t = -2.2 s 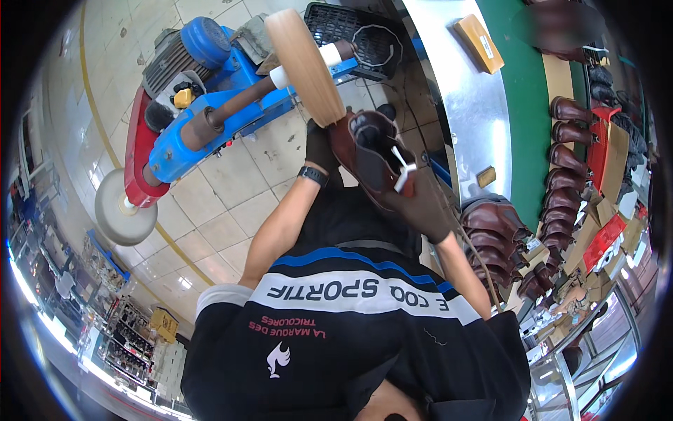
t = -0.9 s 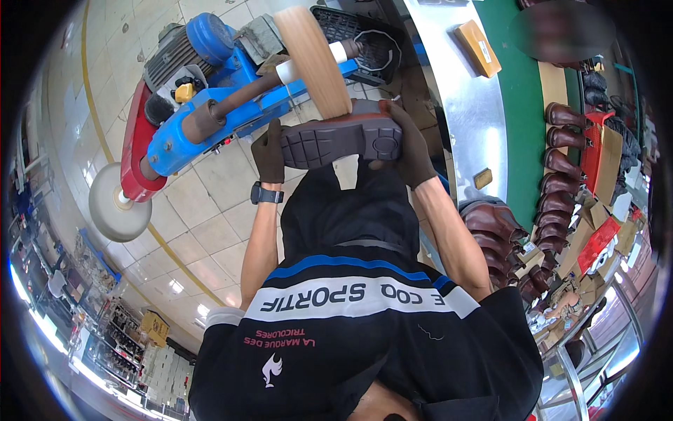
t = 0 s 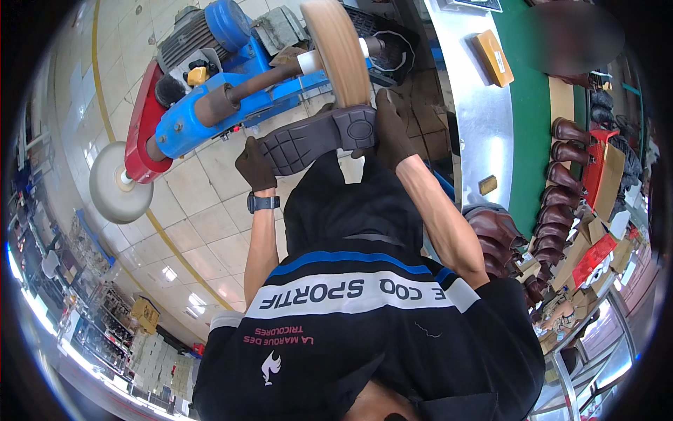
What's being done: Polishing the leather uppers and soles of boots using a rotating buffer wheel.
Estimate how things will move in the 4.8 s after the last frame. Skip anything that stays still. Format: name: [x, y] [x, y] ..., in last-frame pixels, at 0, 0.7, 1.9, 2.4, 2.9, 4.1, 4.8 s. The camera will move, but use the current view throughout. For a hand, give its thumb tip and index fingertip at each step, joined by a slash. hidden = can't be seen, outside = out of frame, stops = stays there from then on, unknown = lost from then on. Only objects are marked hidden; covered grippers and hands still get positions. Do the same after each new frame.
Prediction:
brown leather ankle boot: [318, 139] [325, 136] [332, 147] [343, 161] [359, 165] [360, 157] [365, 163]
left hand: [252, 137]/[262, 155] [253, 137]/[271, 135] [261, 157]/[281, 154] [300, 190]/[298, 177] [347, 217]/[332, 184] [321, 99]/[341, 100] [304, 98]/[336, 104]
right hand: [385, 88]/[359, 104] [387, 98]/[374, 97] [383, 109]/[375, 106] [384, 110]/[385, 101] [345, 174]/[348, 164] [347, 176]/[364, 130] [355, 184]/[363, 128]

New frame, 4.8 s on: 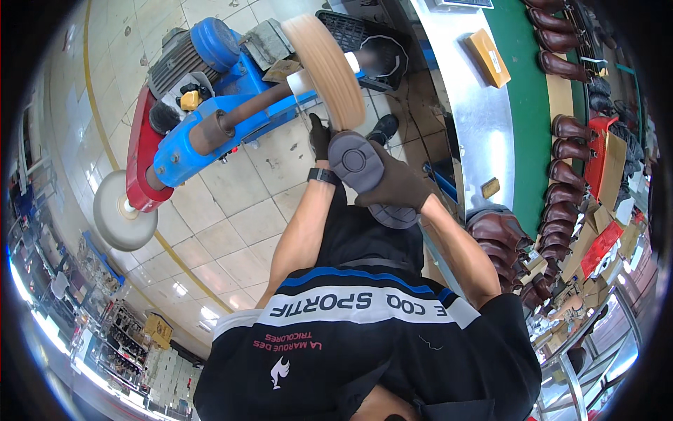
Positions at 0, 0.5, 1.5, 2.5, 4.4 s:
brown leather ankle boot: [368, 177] [384, 167] [379, 155] [342, 160] [328, 156]
left hand: [302, 113]/[335, 116] [377, 136]/[374, 141] [347, 124]/[362, 132] [320, 140]/[315, 148] [369, 155]/[361, 146]
right hand: [359, 202]/[364, 143] [424, 196]/[411, 147] [422, 158]/[401, 127] [384, 162]/[375, 129] [268, 139]/[253, 97]

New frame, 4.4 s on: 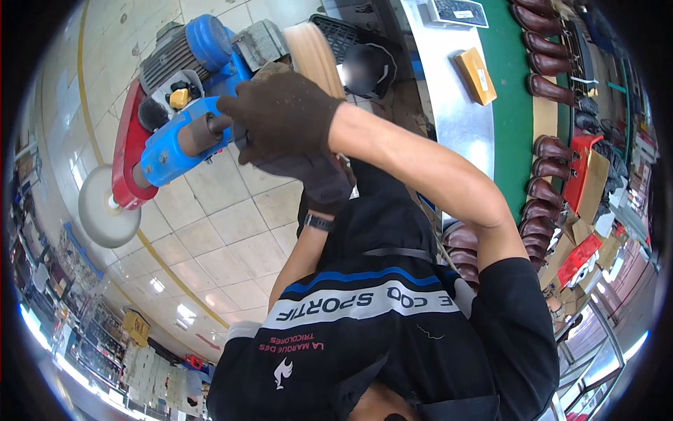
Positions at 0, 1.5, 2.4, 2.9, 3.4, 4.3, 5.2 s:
brown leather ankle boot: [310, 168] [419, 195] [366, 149] [353, 154] [318, 167] [402, 227] [505, 185]
left hand: [349, 166]/[342, 157] [391, 255]/[389, 213] [318, 119]/[333, 114] [321, 127]/[333, 124] [308, 141]/[323, 134] [379, 162]/[397, 166] [521, 124]/[512, 119]
right hand: [253, 153]/[240, 110] [452, 197]/[426, 175] [366, 158]/[335, 159] [354, 170]/[333, 169] [347, 157]/[324, 159] [424, 208]/[406, 201] [530, 237]/[531, 213]

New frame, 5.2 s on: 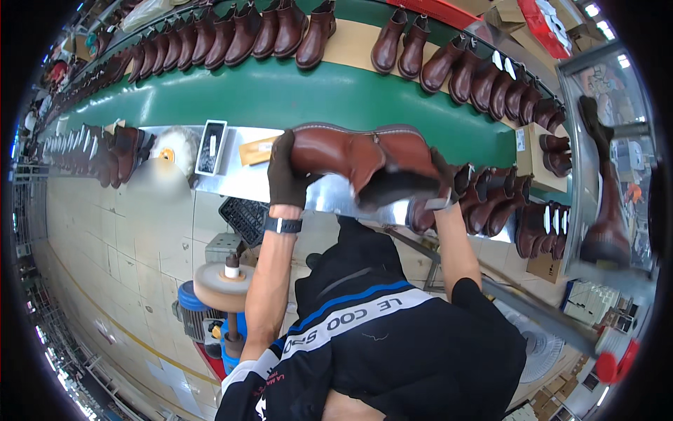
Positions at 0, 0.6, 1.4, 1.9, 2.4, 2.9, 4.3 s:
brown leather ankle boot: [363, 163] [369, 71] [355, 41] [355, 41] [355, 41] [355, 41] [345, 30]
brown leather ankle boot: [317, 36] [317, 36] [313, 43] [296, 163] [317, 289] [323, 312] [306, 150]
left hand: [292, 137]/[299, 131] [347, 117]/[331, 108] [300, 269]/[299, 267] [276, 222]/[296, 207] unknown
right hand: [443, 141]/[409, 132] [342, 85]/[365, 62] [296, 53]/[330, 47] [295, 193]/[299, 161] [356, 272]/[306, 252] [369, 294]/[302, 297] [366, 5]/outside

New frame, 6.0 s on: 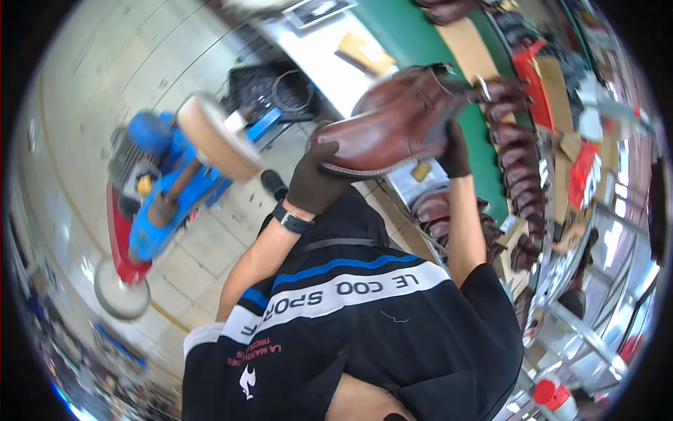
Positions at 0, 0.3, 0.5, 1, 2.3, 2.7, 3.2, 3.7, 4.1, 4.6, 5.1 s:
brown leather ankle boot: [391, 128] [466, 100] [494, 68] [486, 64] [481, 62] stops
brown leather ankle boot: [387, 89] [387, 89] [387, 89] [380, 96] [389, 92] [389, 92] [389, 92] [394, 88] [387, 100] [343, 184] [303, 181]
yellow polishing wax block: [365, 55] [365, 55] [365, 55] [365, 55] [271, 179] [261, 175] [265, 170] [415, 149] [419, 154] stops
left hand: [352, 164]/[346, 137] [416, 149]/[413, 105] [416, 130]/[424, 90] [370, 128]/[363, 91] [287, 183]/[286, 169] [274, 180]/[277, 172] [279, 177]/[282, 171] [383, 127]/[369, 94] [369, 151]/[363, 113] [293, 193]/[297, 175] [264, 153]/[270, 142]
right hand: [434, 134]/[436, 115] [446, 109]/[442, 94] [475, 60]/[488, 64] [447, 67]/[465, 72] [277, 191]/[285, 159] [267, 188]/[273, 158] [269, 187]/[279, 152] [399, 151]/[421, 148] [407, 116]/[423, 83] [393, 188]/[374, 180] [297, 210]/[293, 190]

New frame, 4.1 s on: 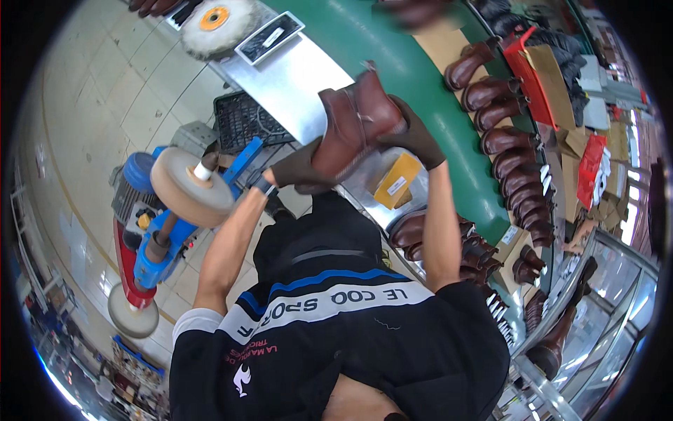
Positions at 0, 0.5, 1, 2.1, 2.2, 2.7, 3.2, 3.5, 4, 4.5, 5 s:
brown leather ankle boot: [352, 128] [308, 223] [279, 214] [270, 222] [275, 216] [281, 254] [263, 219] [264, 241] [251, 249] [253, 247] [243, 254]
left hand: [338, 184]/[336, 140] [269, 228]/[275, 208] [251, 180]/[256, 169] [230, 197]/[255, 183] [224, 190]/[251, 174] [224, 217]/[251, 202] [246, 192]/[242, 180] [240, 208]/[253, 194] [231, 211]/[242, 203] [246, 209]/[260, 199] [255, 224]/[270, 213]
right hand: [383, 139]/[400, 99] [366, 220]/[350, 209] [275, 242]/[271, 223] [285, 237]/[283, 229] [288, 230]/[283, 227] [324, 271]/[322, 260] [271, 238]/[272, 231] [286, 266]/[285, 239] [283, 276]/[272, 237] [277, 272]/[269, 229] [266, 268]/[248, 234]

